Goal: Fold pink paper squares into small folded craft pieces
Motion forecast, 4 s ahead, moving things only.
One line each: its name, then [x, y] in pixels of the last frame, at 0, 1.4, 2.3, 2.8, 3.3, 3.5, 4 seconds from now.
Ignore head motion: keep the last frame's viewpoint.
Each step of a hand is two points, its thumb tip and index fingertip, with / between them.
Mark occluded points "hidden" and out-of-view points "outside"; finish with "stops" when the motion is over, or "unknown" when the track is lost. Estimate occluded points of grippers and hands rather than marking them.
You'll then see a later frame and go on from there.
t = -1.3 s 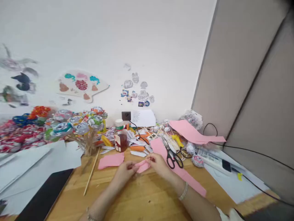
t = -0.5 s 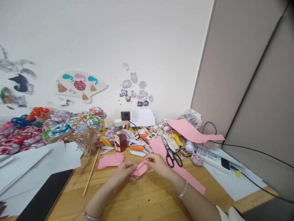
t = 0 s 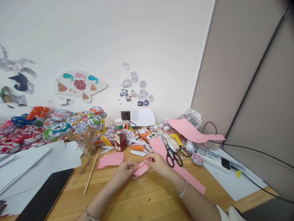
right hand: [145, 162]/[144, 162] [143, 166]/[143, 167] [144, 164]/[144, 166] [142, 168]/[142, 166] [143, 164]/[140, 164] [143, 166]/[138, 165] [144, 165]/[142, 169]

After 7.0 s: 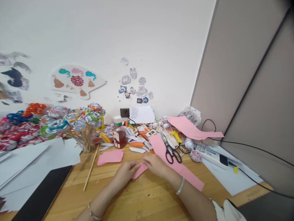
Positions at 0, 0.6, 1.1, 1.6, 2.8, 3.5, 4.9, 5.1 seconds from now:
small folded pink paper: [140, 169] [141, 163] [142, 161] [143, 164] [142, 169] [142, 169] [140, 171] [140, 172]
left hand: [142, 164]/[139, 172] [140, 160]/[136, 167] [139, 160]/[139, 163] [140, 163]/[137, 171] [143, 164]/[141, 173] stops
right hand: [143, 162]/[143, 166] [145, 155]/[146, 160] [145, 158]/[143, 156] [144, 160]/[145, 164] [140, 165]/[144, 168] [141, 163]/[140, 168] [142, 161]/[141, 165] [142, 162]/[142, 166]

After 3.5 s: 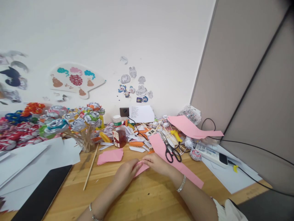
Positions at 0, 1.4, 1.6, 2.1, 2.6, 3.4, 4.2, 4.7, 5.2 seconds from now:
small folded pink paper: [142, 168] [140, 170] [140, 171] [139, 172] [141, 163] [142, 159] [138, 161] [139, 170] [138, 163]
left hand: [142, 163]/[141, 170] [143, 163]/[140, 172] [143, 163]/[140, 172] [143, 163]/[140, 172] [141, 162]/[139, 170] [139, 158]/[136, 165] [138, 160]/[136, 165] [143, 166]/[143, 169] [136, 154]/[135, 157]
right hand: [141, 162]/[140, 167] [142, 160]/[141, 164] [142, 161]/[142, 165] [142, 161]/[141, 165] [146, 155]/[145, 159] [147, 151]/[147, 155] [145, 152]/[142, 152] [139, 163]/[140, 163] [142, 157]/[141, 160]

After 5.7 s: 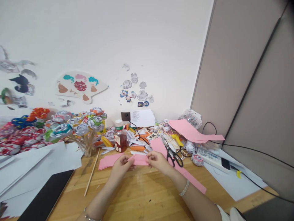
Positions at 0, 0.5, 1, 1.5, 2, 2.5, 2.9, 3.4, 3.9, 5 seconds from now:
small folded pink paper: [140, 160] [141, 160] [141, 160] [141, 162] [141, 163] [142, 164] [143, 165] [143, 167] [143, 165] [142, 170]
left hand: [137, 159]/[132, 161] [138, 160]/[140, 160] [137, 160]/[139, 156] [136, 160]/[138, 157] [137, 159]/[137, 161] [140, 162]/[139, 162] [141, 163]/[141, 164] [142, 165]/[141, 170] [142, 164]/[140, 169] [144, 167]/[142, 177]
right hand: [145, 160]/[146, 159] [146, 159]/[143, 156] [146, 158]/[143, 156] [147, 159]/[144, 157] [147, 161]/[142, 160] [144, 163]/[142, 162] [144, 163]/[144, 164] [143, 165]/[144, 167] [146, 162]/[145, 165] [143, 166]/[143, 171]

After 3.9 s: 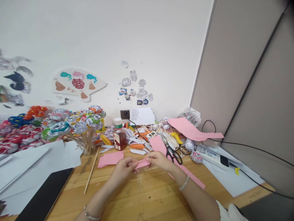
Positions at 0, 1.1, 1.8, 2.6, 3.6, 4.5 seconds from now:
left hand: [141, 162]/[139, 167] [144, 165]/[142, 175] [145, 166]/[140, 177] [142, 164]/[139, 174] [139, 161]/[135, 166] [139, 164]/[140, 164]
right hand: [145, 160]/[144, 163] [143, 164]/[143, 168] [143, 164]/[143, 169] [146, 161]/[145, 165] [146, 157]/[147, 160] [145, 162]/[141, 162]

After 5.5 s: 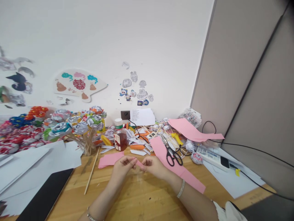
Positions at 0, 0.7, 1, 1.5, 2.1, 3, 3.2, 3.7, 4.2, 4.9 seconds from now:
small folded pink paper: [140, 165] [138, 165] [138, 166] [138, 165] [141, 168] [136, 162] [135, 164] [135, 164] [136, 164] [133, 167]
left hand: [138, 159]/[136, 162] [136, 157]/[134, 161] [136, 158]/[134, 161] [135, 157]/[133, 161] [139, 161]/[136, 168] [131, 154]/[129, 158] [133, 155]/[130, 161] [134, 156]/[131, 161] [138, 159]/[136, 166] [123, 150]/[126, 160]
right hand: [139, 167]/[141, 169] [138, 169]/[140, 169] [139, 171]/[139, 169] [139, 170]/[139, 169] [138, 168]/[141, 173] [142, 161]/[140, 169] [139, 166]/[139, 174] [138, 169]/[139, 176] [138, 169]/[140, 173] [137, 175]/[140, 179]

